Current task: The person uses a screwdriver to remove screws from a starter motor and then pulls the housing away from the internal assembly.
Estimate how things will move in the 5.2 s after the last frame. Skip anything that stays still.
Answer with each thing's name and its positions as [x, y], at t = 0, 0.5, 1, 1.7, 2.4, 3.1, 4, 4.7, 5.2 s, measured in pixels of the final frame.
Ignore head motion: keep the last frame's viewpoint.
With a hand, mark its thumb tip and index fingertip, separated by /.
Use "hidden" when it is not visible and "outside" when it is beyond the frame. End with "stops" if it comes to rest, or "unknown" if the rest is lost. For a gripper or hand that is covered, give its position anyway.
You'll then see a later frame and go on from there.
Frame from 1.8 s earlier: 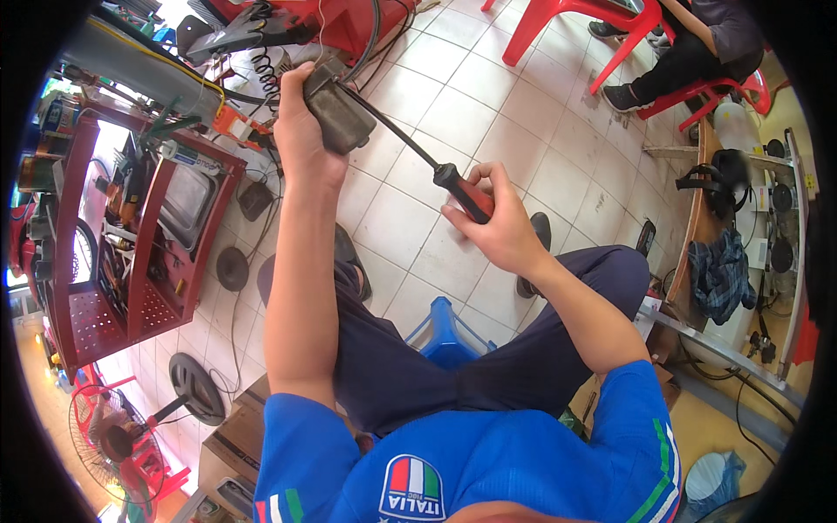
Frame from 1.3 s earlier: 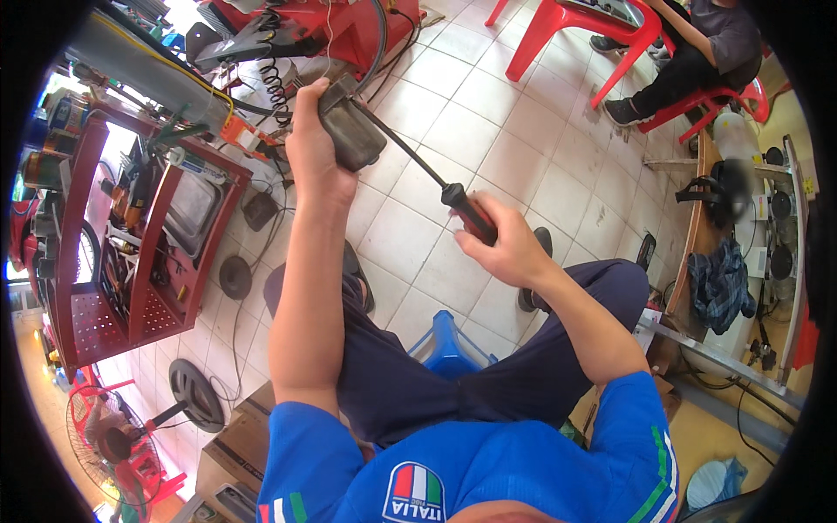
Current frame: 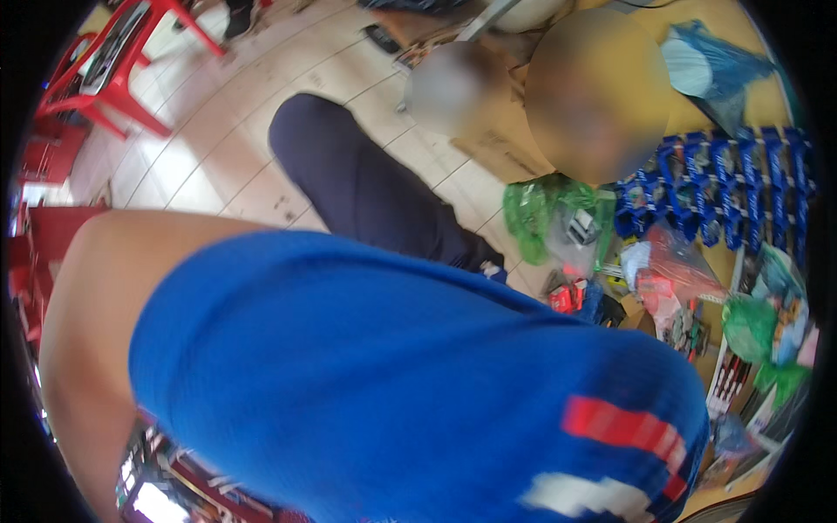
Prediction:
grey metal starter motor: [122, 323] [124, 325] [141, 315] [136, 309] [133, 306] [132, 315] [143, 292] [157, 255] [139, 227]
long screwdriver with red and black handle: [138, 240] [169, 249] [198, 256] [193, 265] [206, 262] [198, 266] [193, 204] [163, 210] [152, 184]
left hand: [98, 319]/[105, 299] [94, 340]/[101, 318] [108, 323]/[123, 308] [103, 315]/[117, 300] [104, 301]/[110, 295] [100, 323]/[108, 293] [107, 291]/[122, 273] [100, 289]/[138, 239] [98, 259]/[93, 265]
right hand: [117, 281]/[113, 264] [35, 347]/[34, 318] [212, 264]/[223, 260] [206, 273]/[219, 269] [251, 287]/[231, 280] [230, 277]/[214, 266] [188, 244]/[195, 247] [154, 266]/[152, 229] [135, 232]/[137, 223]

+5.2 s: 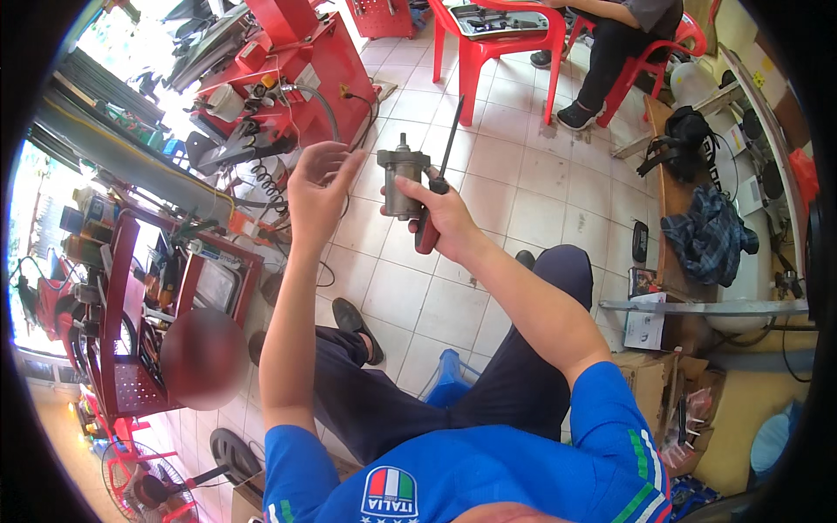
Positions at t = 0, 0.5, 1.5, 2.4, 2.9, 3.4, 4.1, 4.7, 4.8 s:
grey metal starter motor: [403, 179] [388, 190] [402, 184] stops
long screwdriver with red and black handle: [442, 170] [426, 182] [440, 178] stops
left hand: [359, 156]/[346, 150] [370, 187]/[365, 180] [380, 180]/[379, 178] stops
right hand: [402, 181]/[401, 172] [380, 194]/[392, 175] [394, 188]/[407, 165] [398, 187]/[412, 162] [397, 188]/[415, 159] [398, 190]/[414, 162] [399, 191]/[413, 164] [396, 192]/[408, 168] [400, 191]/[409, 173]

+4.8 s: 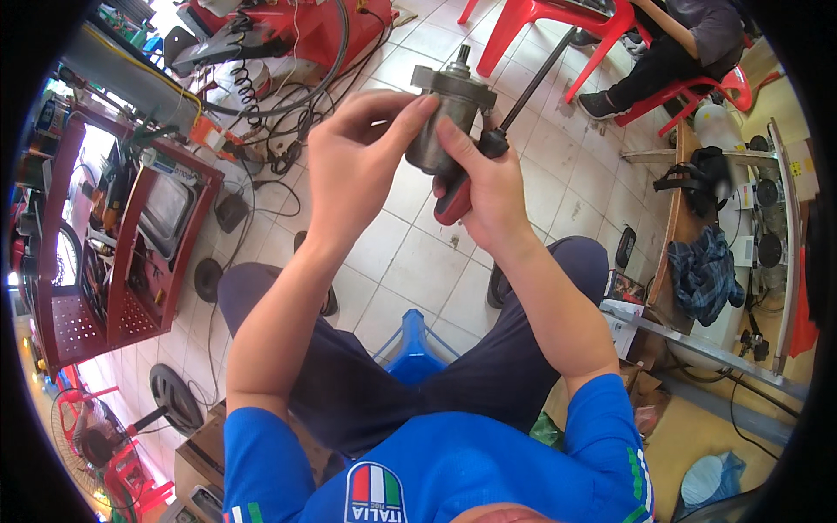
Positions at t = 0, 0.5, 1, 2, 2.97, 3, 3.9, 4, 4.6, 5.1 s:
grey metal starter motor: [446, 120] [483, 112] [466, 120] [458, 123] [431, 117] [431, 118] [420, 109] [426, 113] [437, 111] [425, 115]
long screwdriver with red and black handle: [502, 128] [480, 208] [504, 141] [511, 123] [486, 123] [488, 123] [477, 120] [482, 121] [483, 123] [472, 126]
left hand: [428, 104]/[419, 102] [413, 94]/[412, 90] [420, 99]/[422, 97] [415, 105]/[423, 104] [436, 117]/[391, 72] [437, 118]/[391, 72] [407, 89]/[388, 68] [411, 98]/[389, 69] [415, 119]/[407, 97] [411, 103]/[402, 98]
right hand: [445, 123]/[450, 104] [531, 99]/[450, 94] [506, 107]/[434, 100] [493, 114]/[441, 103] [426, 137]/[441, 102] [425, 138]/[442, 102] [441, 117]/[433, 103] [444, 114]/[420, 104] [430, 128]/[431, 102] [419, 127]/[429, 110]

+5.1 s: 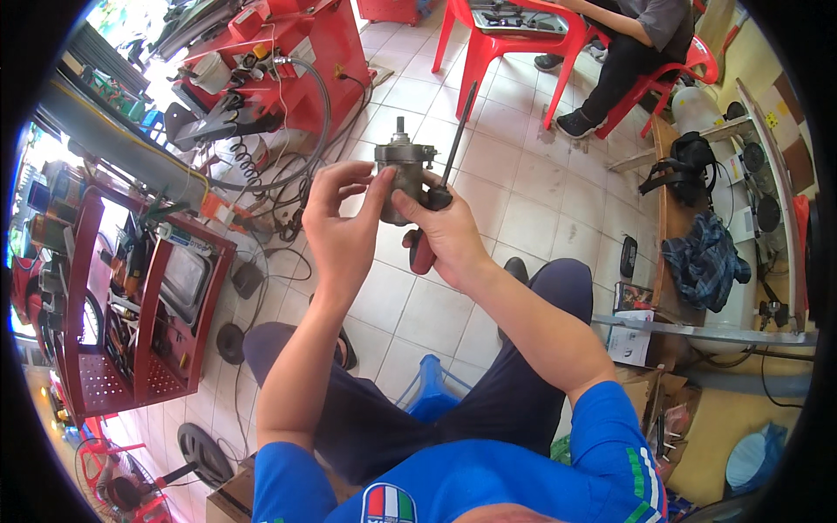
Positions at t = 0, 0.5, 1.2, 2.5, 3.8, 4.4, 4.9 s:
grey metal starter motor: [402, 179] [406, 176] [409, 174] [410, 175] [403, 185] [395, 202] [336, 183]
left hand: [384, 173]/[377, 169] [394, 175]/[382, 169] [393, 174]/[383, 166] [395, 177]/[384, 164] [380, 170]/[361, 142] [362, 158]/[390, 173] [300, 158]/[325, 156]
right hand: [395, 193]/[407, 172] [399, 194]/[411, 172] [402, 194]/[413, 171] [402, 191]/[414, 172] [390, 204]/[409, 176] [384, 221]/[409, 194] [427, 211]/[433, 192]

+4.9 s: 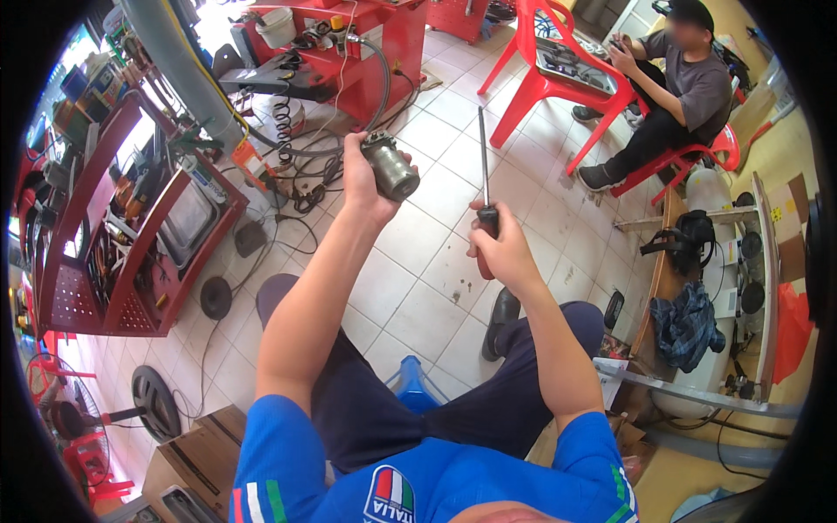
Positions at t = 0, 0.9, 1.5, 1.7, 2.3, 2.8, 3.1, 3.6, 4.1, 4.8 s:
grey metal starter motor: [390, 167] [400, 172] [407, 180] [401, 176] [418, 220] [415, 243] [420, 246] [408, 244] [406, 240] [399, 244]
long screwdriver with red and black handle: [487, 201] [457, 230] [436, 253] [436, 248] [454, 285] [466, 300] [471, 303] [465, 295] [463, 294] [450, 299]
left hand: [363, 134]/[387, 140] [372, 137]/[399, 143] [397, 148]/[394, 143] [384, 142]/[396, 142] [399, 184]/[423, 196] [397, 212]/[417, 220] [402, 216]/[421, 223] [385, 215]/[404, 219] [384, 212]/[402, 214] [378, 214]/[398, 216]
right hand: [469, 216]/[475, 202] [455, 256]/[460, 242] [424, 292]/[421, 287] [436, 302]/[434, 272] [460, 350]/[476, 313] [490, 340]/[489, 322] [511, 336]/[499, 322] [501, 328]/[491, 313] [506, 331]/[490, 324] [490, 334]/[476, 324]

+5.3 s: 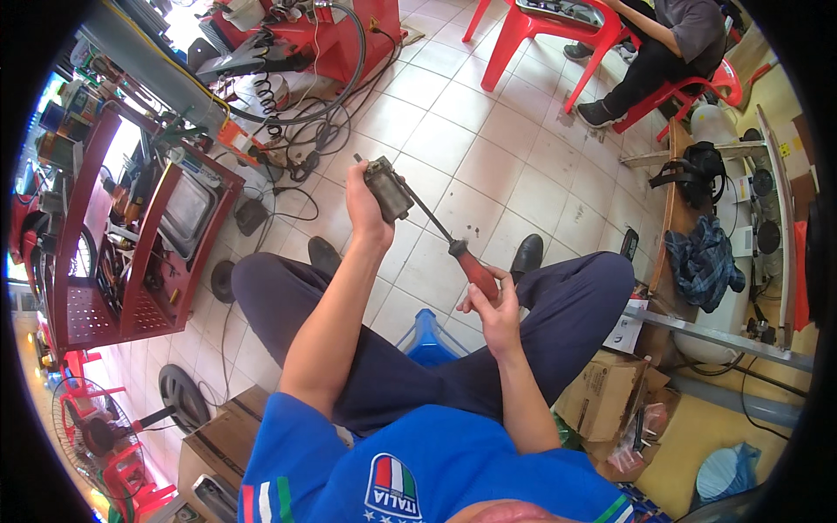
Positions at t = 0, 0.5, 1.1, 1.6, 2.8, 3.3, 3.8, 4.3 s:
right hand: [495, 277]/[477, 270] [478, 280]/[486, 267] [481, 280]/[475, 273] [482, 277]/[481, 267] [487, 280]/[481, 271] [481, 282]/[481, 269] [488, 276]/[482, 270] [490, 280]/[480, 269]

